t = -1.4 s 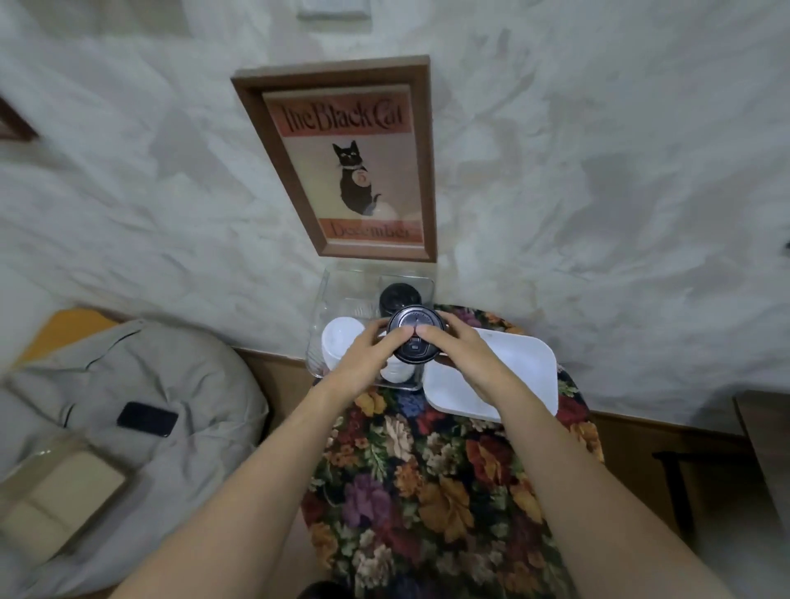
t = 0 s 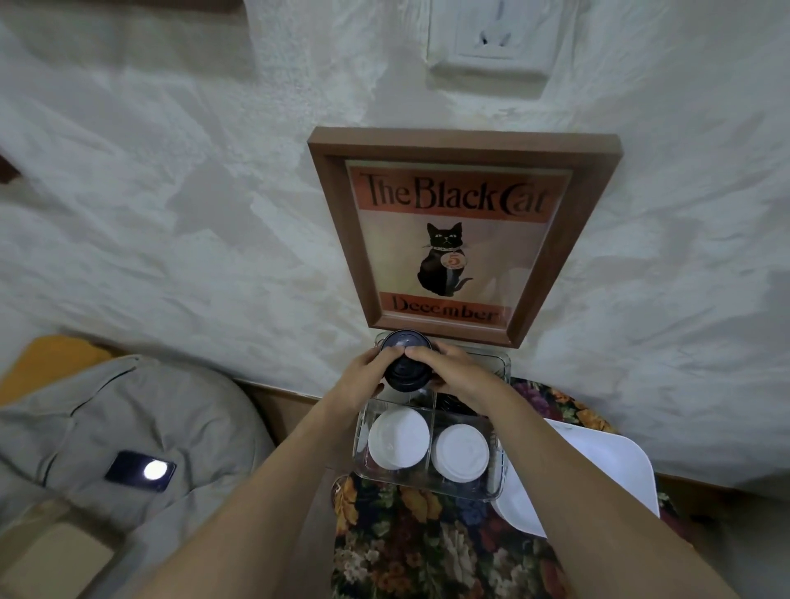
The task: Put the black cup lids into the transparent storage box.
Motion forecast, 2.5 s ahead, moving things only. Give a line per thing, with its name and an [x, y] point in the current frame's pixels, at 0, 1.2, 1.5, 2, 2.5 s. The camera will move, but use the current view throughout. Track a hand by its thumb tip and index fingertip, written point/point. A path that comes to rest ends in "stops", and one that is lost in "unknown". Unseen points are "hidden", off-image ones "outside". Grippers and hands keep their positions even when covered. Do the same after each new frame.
stack of black cup lids: [406, 359] [407, 372] [409, 374] stops
left hand: [402, 346]/[406, 354] [395, 364]/[393, 360] [393, 368]/[392, 363] [396, 366]/[398, 359] [407, 384]/[400, 346]
right hand: [402, 350]/[403, 347] [409, 365]/[412, 347] [408, 366]/[411, 351] [412, 363]/[416, 351] [418, 374]/[416, 357]

